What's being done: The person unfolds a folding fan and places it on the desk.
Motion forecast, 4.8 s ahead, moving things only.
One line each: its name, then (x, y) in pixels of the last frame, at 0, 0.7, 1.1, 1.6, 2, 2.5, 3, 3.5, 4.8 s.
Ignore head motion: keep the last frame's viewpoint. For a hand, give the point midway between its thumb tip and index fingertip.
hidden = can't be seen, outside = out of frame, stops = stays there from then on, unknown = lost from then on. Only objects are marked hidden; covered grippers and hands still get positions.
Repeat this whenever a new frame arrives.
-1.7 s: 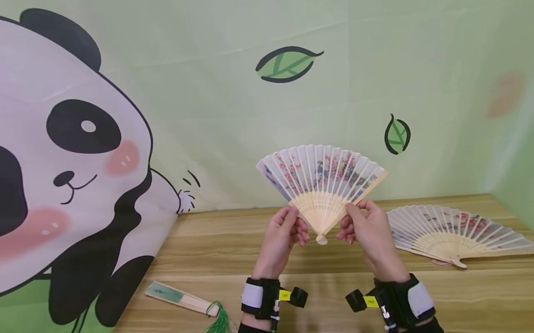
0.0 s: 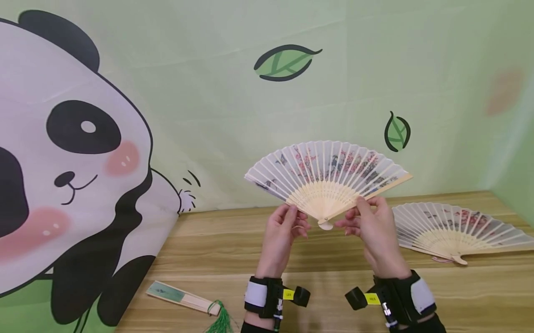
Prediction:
white floral folding fan: (325, 179) (329, 179) (330, 179) (333, 179) (334, 180) (338, 183) (337, 193) (331, 232) (346, 279)
left hand: (293, 204) (294, 203) (295, 203) (296, 203) (298, 205) (301, 204) (300, 216) (300, 249) (307, 290)
right hand: (348, 196) (352, 195) (354, 194) (358, 194) (359, 195) (360, 194) (356, 198) (351, 236) (370, 281)

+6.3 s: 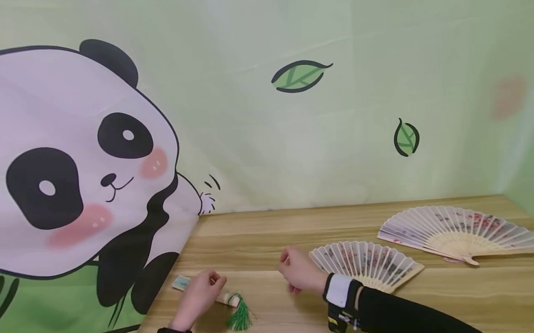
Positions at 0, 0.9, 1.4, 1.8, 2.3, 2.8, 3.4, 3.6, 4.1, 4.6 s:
green folding fan with tassel: (205, 291) (204, 289) (206, 287) (211, 284) (206, 285) (213, 270) (244, 235) (252, 230) (290, 218) (325, 208)
left hand: (225, 273) (212, 290) (213, 288) (215, 288) (217, 290) (220, 272) (248, 241) (254, 238) (290, 224) (325, 215)
right hand: (274, 257) (222, 286) (226, 289) (227, 290) (230, 289) (230, 278) (242, 252) (250, 247) (285, 226) (322, 211)

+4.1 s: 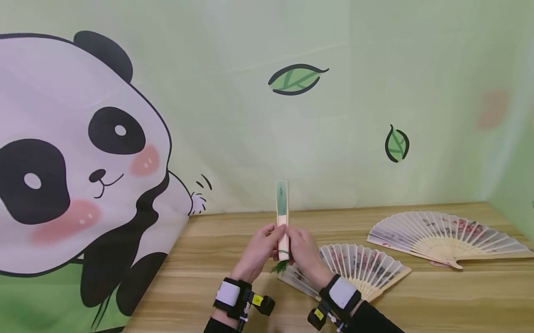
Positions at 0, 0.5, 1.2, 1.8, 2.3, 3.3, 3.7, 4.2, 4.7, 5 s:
green folding fan with tassel: (283, 219) (318, 210) (320, 213) (316, 217) (314, 216) (315, 212) (315, 211) (315, 206) stops
left hand: (282, 225) (317, 217) (312, 217) (309, 220) (308, 219) (305, 217) (305, 217) (302, 214) stops
right hand: (278, 228) (314, 213) (317, 215) (311, 218) (313, 218) (316, 215) (318, 213) (320, 211) (325, 208) (324, 208)

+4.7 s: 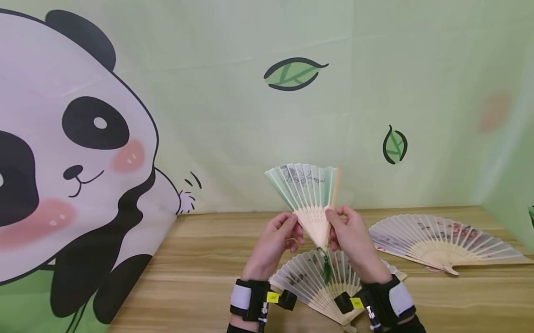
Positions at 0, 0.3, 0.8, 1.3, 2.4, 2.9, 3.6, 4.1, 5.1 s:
green folding fan with tassel: (311, 205) (312, 205) (312, 204) (312, 202) (313, 198) (314, 195) (314, 193) (316, 193) (322, 181)
right hand: (320, 211) (320, 211) (322, 210) (322, 209) (327, 205) (329, 204) (333, 204) (337, 203) (349, 202)

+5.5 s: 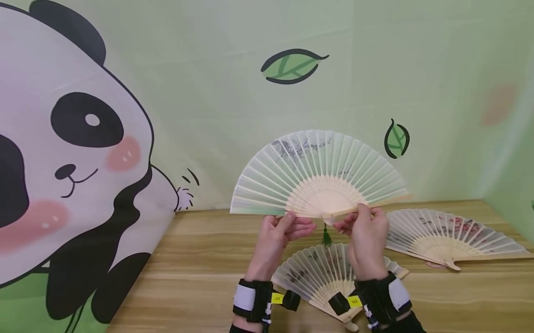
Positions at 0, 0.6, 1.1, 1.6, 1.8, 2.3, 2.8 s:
green folding fan with tassel: (321, 175) (317, 176) (279, 191) (244, 205) (236, 216) (235, 230) (237, 237)
left hand: (296, 211) (289, 210) (252, 220) (223, 227) (215, 234) (214, 244) (214, 248)
right hand: (351, 202) (344, 204) (304, 212) (269, 220) (261, 225) (258, 236) (255, 240)

